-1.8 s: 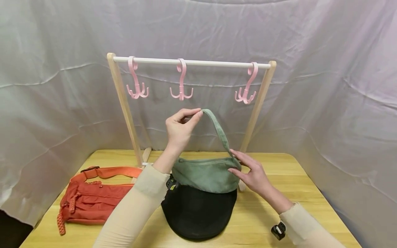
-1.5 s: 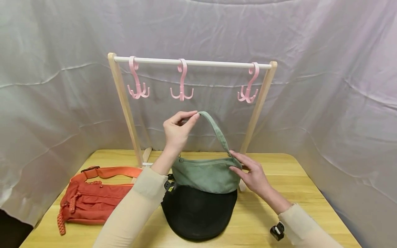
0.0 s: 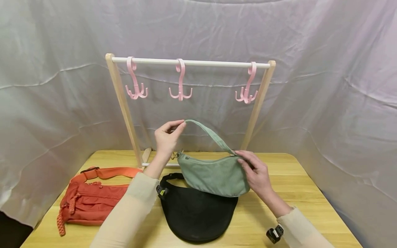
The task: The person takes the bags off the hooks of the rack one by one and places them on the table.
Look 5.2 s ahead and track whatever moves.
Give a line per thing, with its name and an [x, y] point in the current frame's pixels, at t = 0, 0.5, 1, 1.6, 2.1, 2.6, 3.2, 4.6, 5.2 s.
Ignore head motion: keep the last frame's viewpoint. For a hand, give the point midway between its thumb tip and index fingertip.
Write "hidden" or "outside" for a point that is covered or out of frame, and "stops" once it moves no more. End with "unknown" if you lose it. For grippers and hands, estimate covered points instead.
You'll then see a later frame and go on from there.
green shoulder bag: [215, 176] [216, 177] [217, 179] [218, 179] [220, 179] [221, 180] [224, 181] [249, 186] [257, 188]
left hand: [185, 122] [187, 127] [188, 138] [185, 144] [187, 151] [191, 155] [194, 154] [220, 159] [229, 162]
right hand: [239, 157] [240, 158] [244, 156] [246, 156] [248, 155] [253, 156] [257, 158] [279, 161] [286, 163]

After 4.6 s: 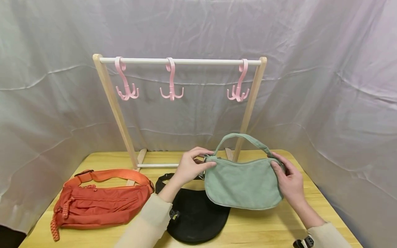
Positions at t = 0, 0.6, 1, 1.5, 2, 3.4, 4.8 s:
green shoulder bag: [244, 184] [253, 186] [259, 188] [267, 191] [275, 194] [284, 201] [284, 203]
left hand: [215, 158] [224, 161] [230, 162] [240, 165] [249, 168] [255, 176] [250, 181]
right hand: [274, 159] [281, 160] [286, 161] [293, 165] [299, 167] [300, 176] [300, 179]

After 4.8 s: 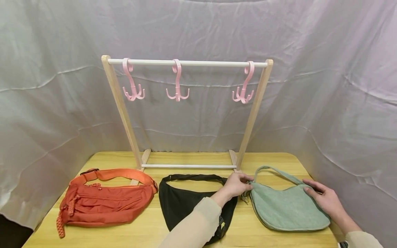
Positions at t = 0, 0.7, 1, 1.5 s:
left hand: [254, 183] [251, 177] [242, 167] unknown
right hand: [305, 183] [305, 174] [300, 168] unknown

